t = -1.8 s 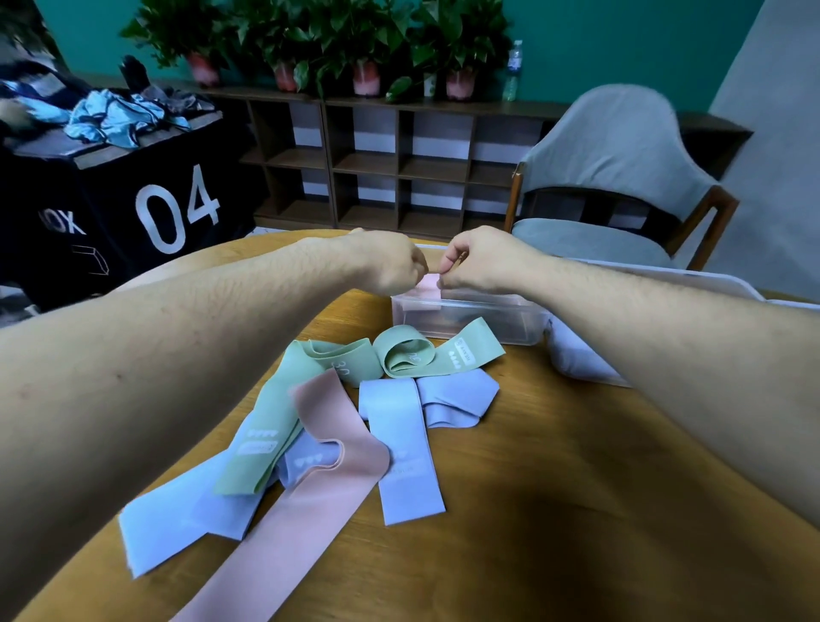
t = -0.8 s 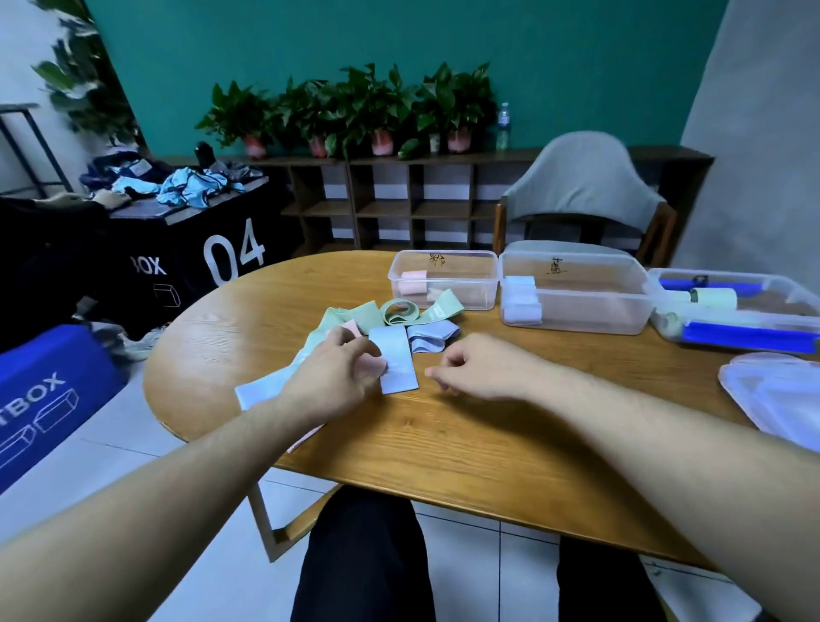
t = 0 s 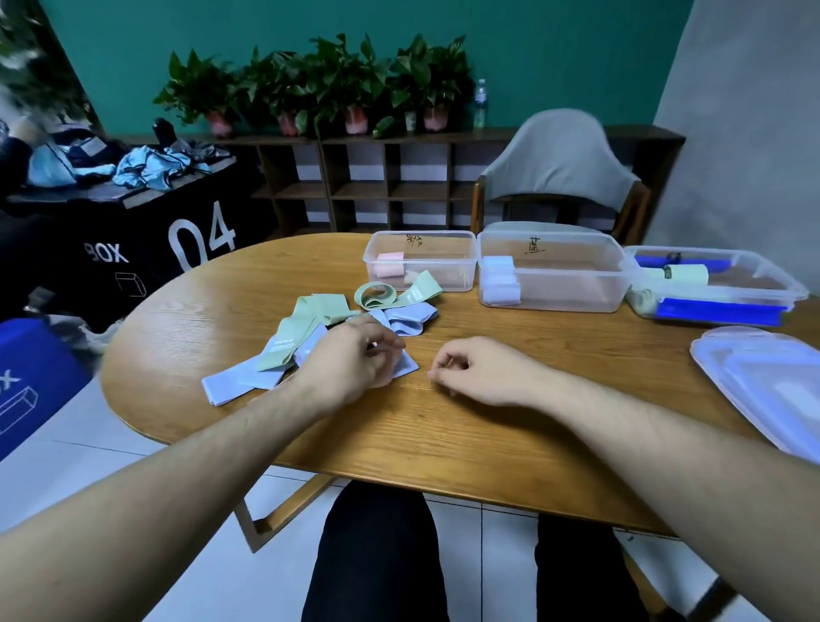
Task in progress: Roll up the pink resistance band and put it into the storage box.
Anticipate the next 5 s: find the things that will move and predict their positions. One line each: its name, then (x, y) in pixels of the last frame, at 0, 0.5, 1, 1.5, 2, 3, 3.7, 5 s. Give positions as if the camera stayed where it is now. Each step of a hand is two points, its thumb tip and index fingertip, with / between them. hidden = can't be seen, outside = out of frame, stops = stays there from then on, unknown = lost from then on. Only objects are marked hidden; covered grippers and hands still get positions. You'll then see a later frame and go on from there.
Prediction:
pink resistance band: (386, 368) (455, 407) (527, 412) (533, 402) (530, 403) (530, 404) (533, 395) (536, 396)
left hand: (385, 355)/(399, 353) (474, 358)/(490, 325) (530, 361)/(513, 318) (513, 338)/(505, 320) (499, 315)/(509, 304) (521, 377)/(526, 374) (538, 494)/(546, 469) (551, 484)/(554, 474)
right hand: (428, 374)/(434, 383) (499, 317)/(491, 379) (528, 350)/(518, 328) (519, 367)/(530, 332) (528, 356)/(512, 353) (550, 385)/(541, 375) (562, 494)/(539, 457) (574, 489)/(560, 474)

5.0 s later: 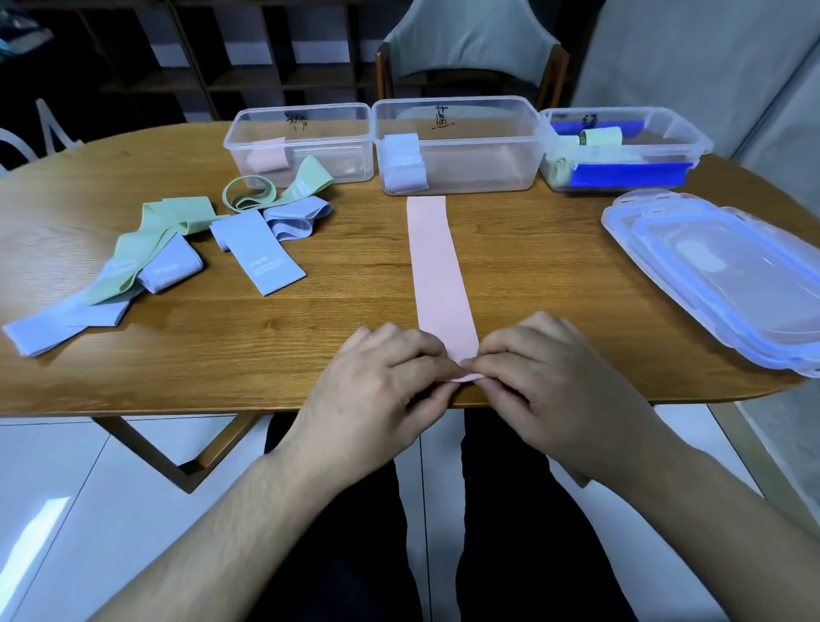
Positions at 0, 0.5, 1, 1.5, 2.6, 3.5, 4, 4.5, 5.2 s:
left hand: (453, 376)/(458, 365) (450, 380)/(455, 371) (456, 378)/(464, 370) (453, 370)/(456, 361) (452, 356)/(453, 350) (448, 356)/(453, 344) (455, 361)/(465, 349) (448, 363)/(452, 349) (445, 357)/(455, 344)
right hand: (479, 377)/(466, 363) (480, 388)/(471, 375) (480, 378)/(461, 362) (481, 377)/(470, 369) (475, 361)/(471, 361) (475, 356)/(462, 347) (481, 364)/(465, 358) (478, 357)/(463, 337) (480, 355)/(465, 340)

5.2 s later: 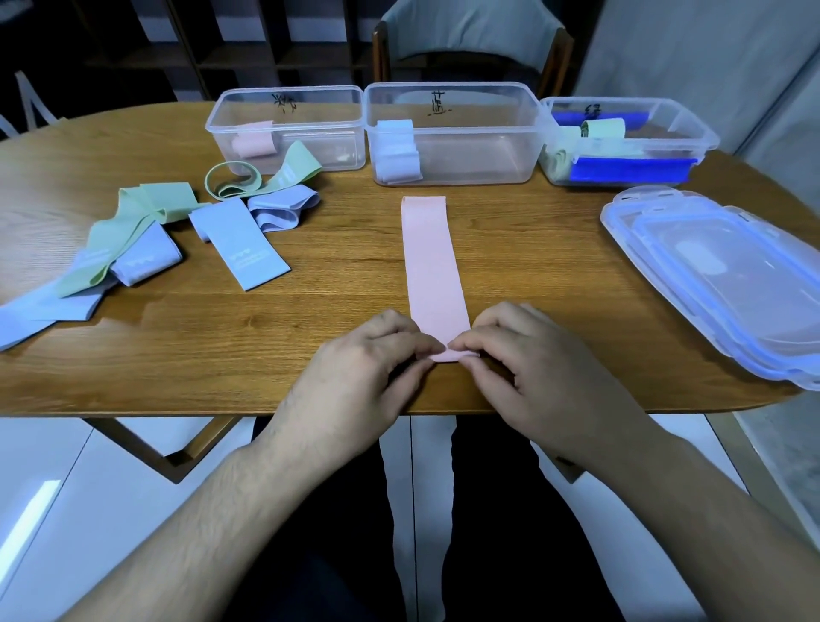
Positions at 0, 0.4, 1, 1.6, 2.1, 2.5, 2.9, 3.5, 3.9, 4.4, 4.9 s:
pink resistance band: (433, 281) (432, 292) (433, 286) (433, 282) (434, 279) (434, 279) (440, 293) (448, 316) (449, 312) (447, 308) (447, 304)
left hand: (431, 360)/(442, 347) (434, 376)/(445, 364) (434, 368)/(443, 350) (440, 346)/(447, 327) (430, 352)/(437, 328) (438, 347)/(436, 323) (444, 350)/(439, 337) (448, 373)/(449, 359) (448, 370)/(449, 341) (445, 359)/(448, 332) (445, 352)/(445, 329)
right hand: (468, 358)/(454, 343) (472, 370)/(455, 359) (470, 365)/(455, 350) (472, 353)/(455, 337) (470, 345)/(459, 324) (453, 345)/(440, 324) (461, 349)/(446, 337) (476, 386)/(463, 353) (469, 374)/(457, 353) (471, 361)/(460, 346) (466, 351)/(462, 339)

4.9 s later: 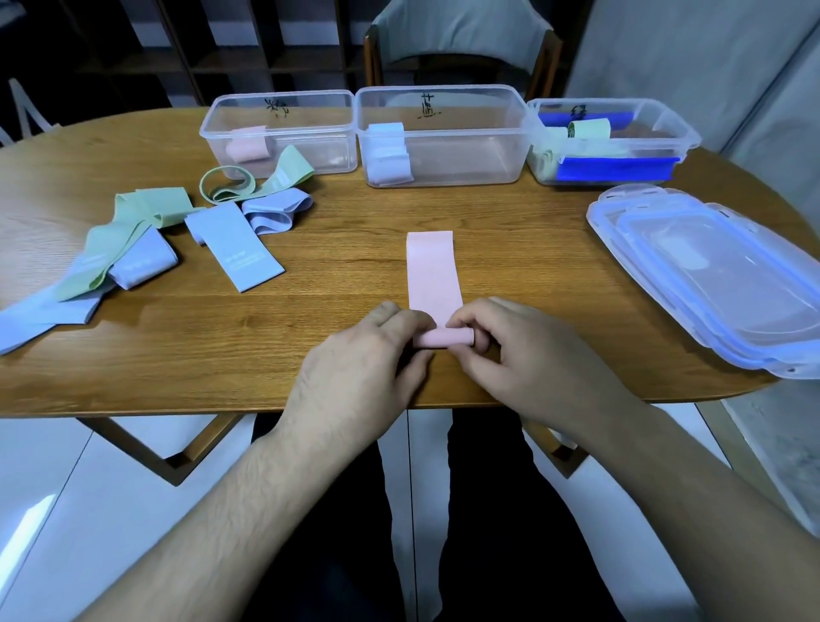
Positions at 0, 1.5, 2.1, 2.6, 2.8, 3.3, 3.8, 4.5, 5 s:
pink resistance band: (436, 301) (447, 310) (448, 305) (447, 302) (448, 302) (455, 323) (461, 352) (462, 343) (462, 338)
left hand: (435, 348)/(435, 326) (447, 352)/(445, 327) (444, 341)/(444, 314) (443, 340)/(445, 308) (443, 336)/(444, 306) (452, 354)/(448, 332) (453, 383)/(453, 361) (443, 371)/(451, 347) (445, 364)/(451, 337)
right hand: (455, 347)/(451, 335) (464, 358)/(454, 343) (466, 348)/(455, 332) (459, 341)/(448, 310) (460, 336)/(451, 317) (467, 359)/(458, 344) (473, 393)/(464, 359) (474, 373)/(465, 339) (475, 360)/(463, 336)

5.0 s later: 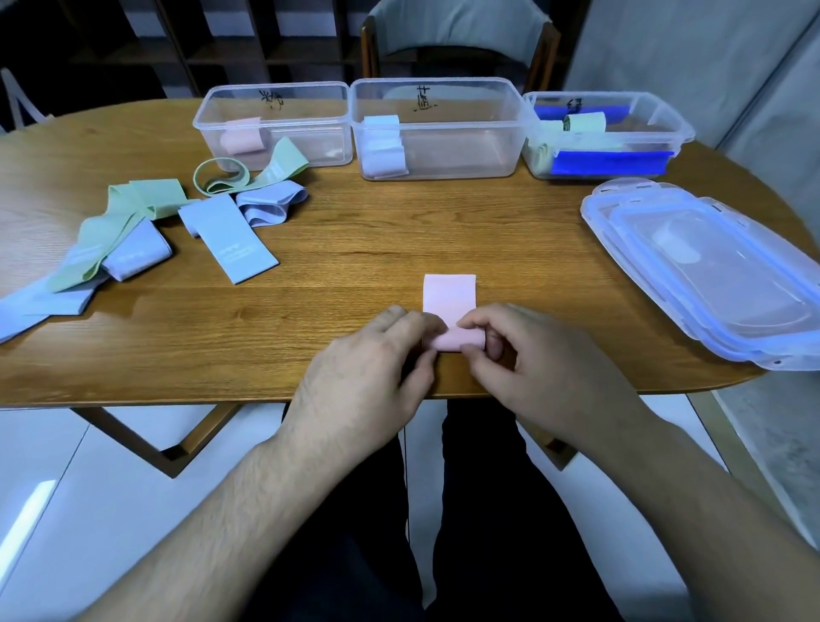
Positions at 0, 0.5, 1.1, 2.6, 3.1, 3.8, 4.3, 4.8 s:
pink resistance band: (454, 330) (453, 321) (458, 349) (460, 338) (457, 324) (397, 287) (305, 230) (229, 118)
left hand: (437, 354)/(443, 329) (438, 343)/(443, 305) (451, 363)/(444, 342) (447, 361)/(451, 332) (435, 340)/(443, 299) (402, 292)/(392, 256) (309, 252)/(294, 195) (222, 133)/(215, 76)
right hand: (467, 351)/(455, 328) (464, 347)/(456, 324) (468, 365)/(459, 350) (471, 354)/(461, 332) (466, 342)/(462, 319) (390, 332)/(417, 295) (289, 286)/(297, 210) (249, 134)/(233, 85)

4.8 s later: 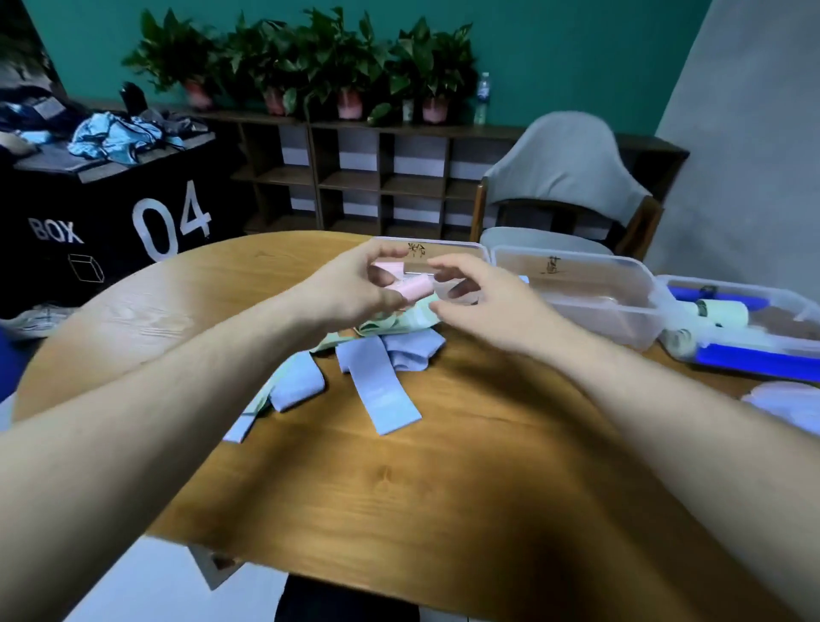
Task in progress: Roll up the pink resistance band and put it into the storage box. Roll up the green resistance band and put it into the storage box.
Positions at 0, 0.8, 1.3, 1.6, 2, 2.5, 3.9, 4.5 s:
pink resistance band: (411, 287) (402, 266) (395, 272) (390, 276) (384, 280) stops
green resistance band: (384, 324) (384, 324) (384, 324) (384, 324) (384, 324) (399, 321) (591, 424) (584, 413)
left hand: (407, 301)/(408, 255) (397, 238)/(391, 261) unknown
right hand: (430, 306)/(424, 265) (413, 273)/(414, 268) unknown

